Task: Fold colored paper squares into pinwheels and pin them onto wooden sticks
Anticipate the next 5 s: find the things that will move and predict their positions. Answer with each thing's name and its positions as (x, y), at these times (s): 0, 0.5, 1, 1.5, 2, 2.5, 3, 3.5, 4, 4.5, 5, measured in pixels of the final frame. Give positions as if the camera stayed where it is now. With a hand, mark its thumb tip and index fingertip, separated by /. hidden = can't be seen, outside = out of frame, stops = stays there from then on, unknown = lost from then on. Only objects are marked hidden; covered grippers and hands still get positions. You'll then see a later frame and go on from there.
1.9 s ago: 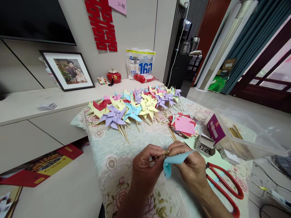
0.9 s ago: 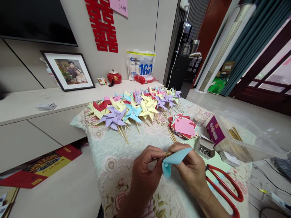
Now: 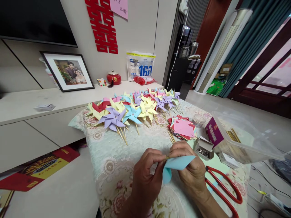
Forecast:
light blue paper pinwheel on a wooden stick: (173, 165) (173, 161) (172, 156) (166, 147) (167, 148) (179, 155) (179, 154) (161, 144) (148, 137) (148, 136) (166, 101)
left hand: (164, 161)/(168, 163) (163, 163)/(169, 160) (170, 161)/(167, 156) (165, 159)/(163, 152) (166, 160)/(165, 153) (169, 159)/(170, 157) (172, 160)/(172, 156) (164, 152)/(159, 147) (156, 147)/(151, 143) (156, 145)/(151, 141) (164, 153)/(162, 147)
right hand: (173, 157)/(168, 158) (173, 156)/(170, 159) (169, 150)/(169, 151) (174, 147)/(170, 137) (176, 145)/(168, 141) (175, 146)/(176, 148) (175, 145)/(176, 146) (174, 147)/(169, 144) (163, 154)/(159, 158) (158, 159)/(158, 164) (170, 123)/(170, 128)

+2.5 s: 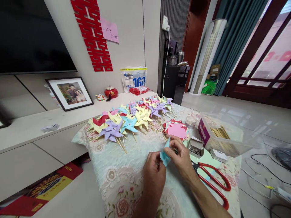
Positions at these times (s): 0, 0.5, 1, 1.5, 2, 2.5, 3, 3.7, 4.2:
light blue paper pinwheel on a wooden stick: (165, 154) (165, 153) (151, 146) (140, 142) (142, 142) (154, 111) (151, 112) stops
left hand: (163, 161)/(164, 158) (165, 161)/(165, 158) (156, 154)/(152, 150) (149, 150)/(145, 148) (149, 149)/(145, 146) (159, 156)/(157, 150) (156, 160)/(160, 151) stops
right hand: (165, 147)/(167, 150) (166, 147)/(167, 147) (165, 148)/(161, 146) (156, 156)/(154, 160) (154, 162)/(154, 166) (161, 128)/(162, 133) (156, 124)/(158, 123) unknown

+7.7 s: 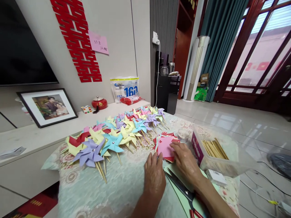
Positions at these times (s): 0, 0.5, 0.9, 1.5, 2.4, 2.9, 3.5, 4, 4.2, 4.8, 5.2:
pink paper square with slit corners: (165, 146) (167, 146) (166, 147) (165, 146) (157, 153) (151, 162) (151, 163) (154, 162) (154, 163) (151, 161) (156, 167)
left hand: (158, 171)/(162, 154) (158, 171)/(164, 154) (159, 171)/(165, 155) (157, 171)/(165, 155) (152, 160)/(153, 154) (150, 161)/(149, 161) (147, 165)/(150, 167) (149, 164)/(150, 165) (150, 165)/(153, 165) (150, 165)/(154, 164) (153, 162)/(153, 161)
right hand: (175, 152)/(168, 147) (176, 150)/(172, 141) (173, 145)/(171, 138) (171, 145)/(169, 139) (173, 149)/(167, 142) (169, 157)/(167, 140) (167, 161)/(165, 162) (169, 160)/(168, 160) (169, 160)/(168, 159) (167, 162)/(164, 161) (167, 159)/(164, 150)

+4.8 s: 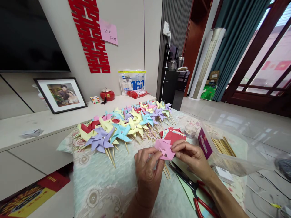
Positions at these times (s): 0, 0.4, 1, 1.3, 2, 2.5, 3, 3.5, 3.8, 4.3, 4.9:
pink paper square with slit corners: (165, 149) (168, 156) (169, 163) (168, 166) (176, 186) (174, 183) (172, 177) (171, 178) stops
left hand: (159, 155)/(164, 154) (161, 152)/(161, 152) (166, 154)/(164, 157) (165, 155)/(162, 160) (175, 168)/(168, 175) (174, 166)/(165, 173) (172, 164)/(167, 168) (172, 164)/(166, 168) (173, 165)/(167, 168) (171, 165)/(165, 168) (172, 164)/(167, 164)
right hand: (176, 153)/(173, 152) (175, 151)/(173, 142) (172, 155)/(170, 139) (172, 155)/(168, 141) (171, 165)/(171, 168) (169, 163)/(171, 167) (173, 153)/(174, 161) (169, 161)/(173, 163) (168, 162)/(172, 162) stops

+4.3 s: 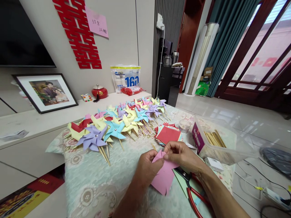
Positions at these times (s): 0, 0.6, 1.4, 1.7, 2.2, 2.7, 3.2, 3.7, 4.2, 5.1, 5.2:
pink paper square with slit corners: (164, 174) (164, 172) (165, 173) (164, 173) (165, 174) (168, 171) (167, 172) (168, 175) (168, 174) (162, 163) (161, 161)
left hand: (165, 159)/(159, 162) (166, 158)/(161, 158) (168, 156)/(163, 160) (167, 154)/(162, 161) (168, 156)/(161, 162) (168, 161)/(165, 164) (168, 160)/(163, 165) (168, 162)/(166, 166) (169, 158)/(162, 167) (157, 147)/(159, 151) (155, 146)/(157, 149)
right hand: (162, 157)/(165, 157) (161, 156)/(165, 155) (162, 154)/(165, 155) (161, 156)/(164, 156) (160, 156)/(163, 156) (163, 151)/(167, 153) (168, 146)/(169, 157) (161, 153)/(165, 157) (163, 149)/(163, 156) (168, 143)/(162, 142) (171, 137)/(164, 145)

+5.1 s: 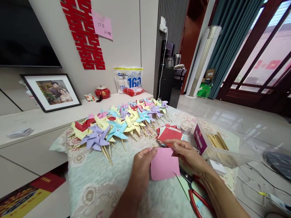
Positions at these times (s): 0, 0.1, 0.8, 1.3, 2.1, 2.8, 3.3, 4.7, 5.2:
pink paper square with slit corners: (164, 163) (164, 162) (159, 156) (159, 153) (158, 152) (156, 153) (157, 153) (163, 156) (164, 155)
left hand: (159, 148)/(161, 152) (158, 147)/(160, 150) (152, 142)/(154, 145) (156, 145)/(156, 144) (153, 144)/(152, 142) (151, 143)/(151, 143) (154, 144)/(152, 145) (159, 147)/(158, 148) (157, 146)/(159, 149)
right hand: (171, 144)/(164, 143) (174, 139)/(167, 146) (166, 149)/(172, 156) (167, 150)/(171, 153) (168, 147)/(168, 139) (165, 150)/(170, 151) (166, 149)/(169, 151) (167, 147)/(170, 151) (167, 146)/(172, 152)

